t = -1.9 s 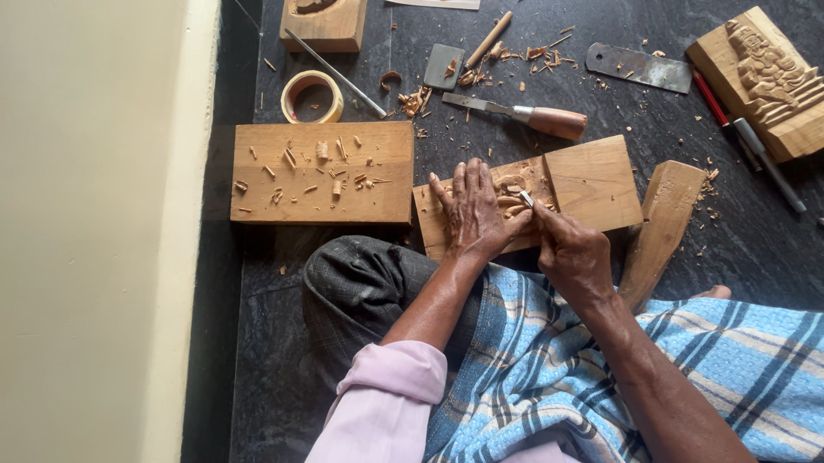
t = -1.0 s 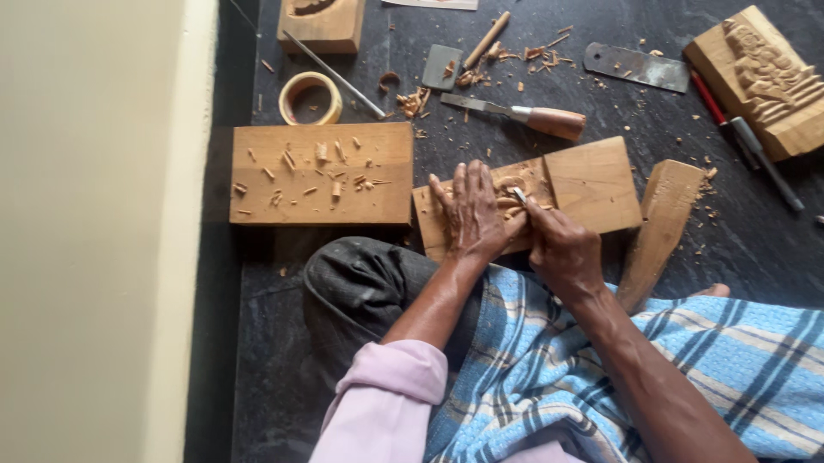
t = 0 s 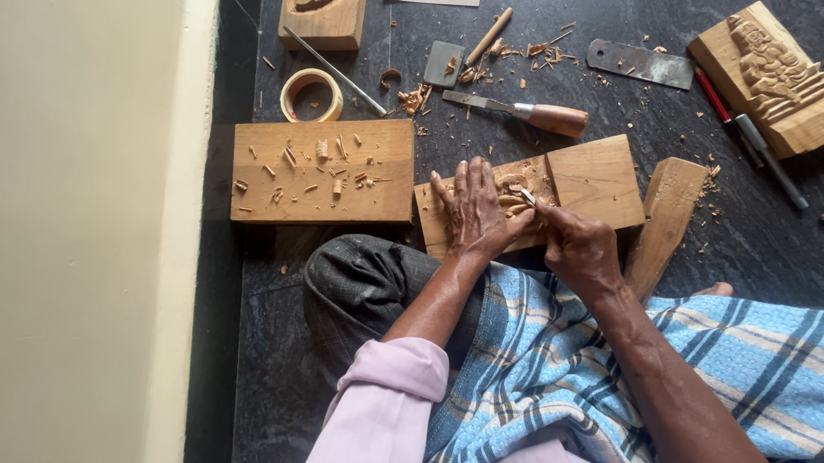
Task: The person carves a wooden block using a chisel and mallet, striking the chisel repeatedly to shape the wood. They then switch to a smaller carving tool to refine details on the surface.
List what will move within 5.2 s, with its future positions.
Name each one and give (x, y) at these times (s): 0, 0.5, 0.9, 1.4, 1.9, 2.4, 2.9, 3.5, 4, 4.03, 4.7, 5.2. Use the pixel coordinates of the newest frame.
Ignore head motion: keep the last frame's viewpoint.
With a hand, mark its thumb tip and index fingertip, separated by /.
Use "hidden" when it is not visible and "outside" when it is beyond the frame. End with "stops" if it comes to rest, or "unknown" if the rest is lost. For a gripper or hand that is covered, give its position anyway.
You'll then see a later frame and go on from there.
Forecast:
right hand: (551, 225)/(539, 200) (552, 219)/(539, 198) (552, 218)/(539, 199) (563, 219)/(539, 194) (555, 211)/(536, 190) (555, 213)/(539, 195) (556, 211)/(538, 191) (566, 214)/(548, 194) (555, 221)/(538, 192) stops

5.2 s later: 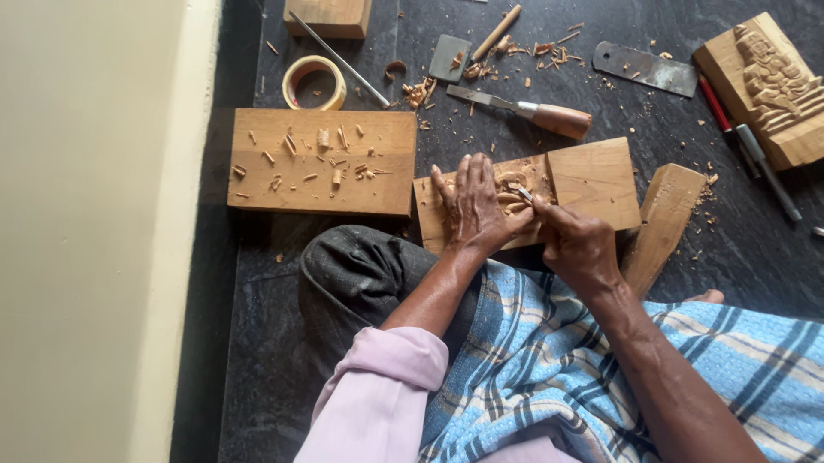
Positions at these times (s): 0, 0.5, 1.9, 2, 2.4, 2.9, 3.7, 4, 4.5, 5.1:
left hand: (532, 213)/(483, 159) (528, 207)/(482, 157) (523, 193)/(488, 157) stops
right hand: (551, 224)/(535, 200) (531, 217)/(528, 199) (538, 215)/(527, 201) (535, 216)/(526, 203) (540, 224)/(532, 202) (537, 215)/(526, 211) (537, 218)/(529, 203) (523, 216)/(521, 208) (537, 221)/(531, 202) (536, 220)/(522, 206)

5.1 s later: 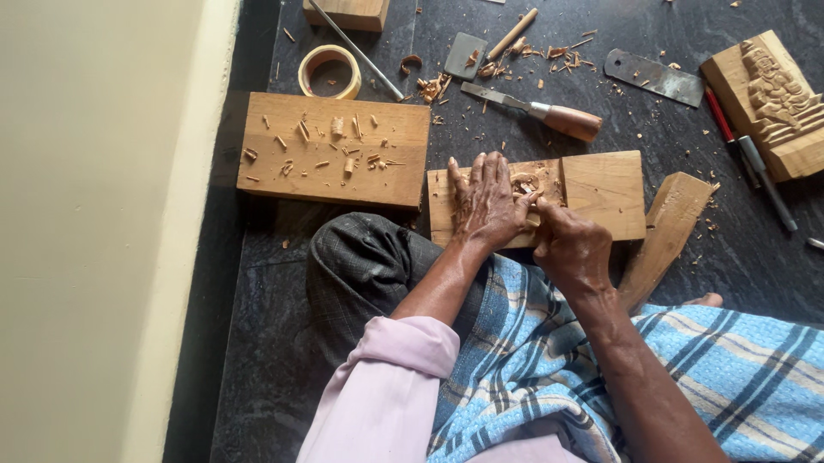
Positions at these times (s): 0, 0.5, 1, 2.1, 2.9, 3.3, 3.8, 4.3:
right hand: (545, 219)/(533, 204) (537, 213)/(534, 210) (540, 218)/(537, 203) (525, 221)/(530, 201) (546, 218)/(541, 209) (539, 218)/(538, 209) (529, 215)/(532, 207) (530, 214)/(535, 214)

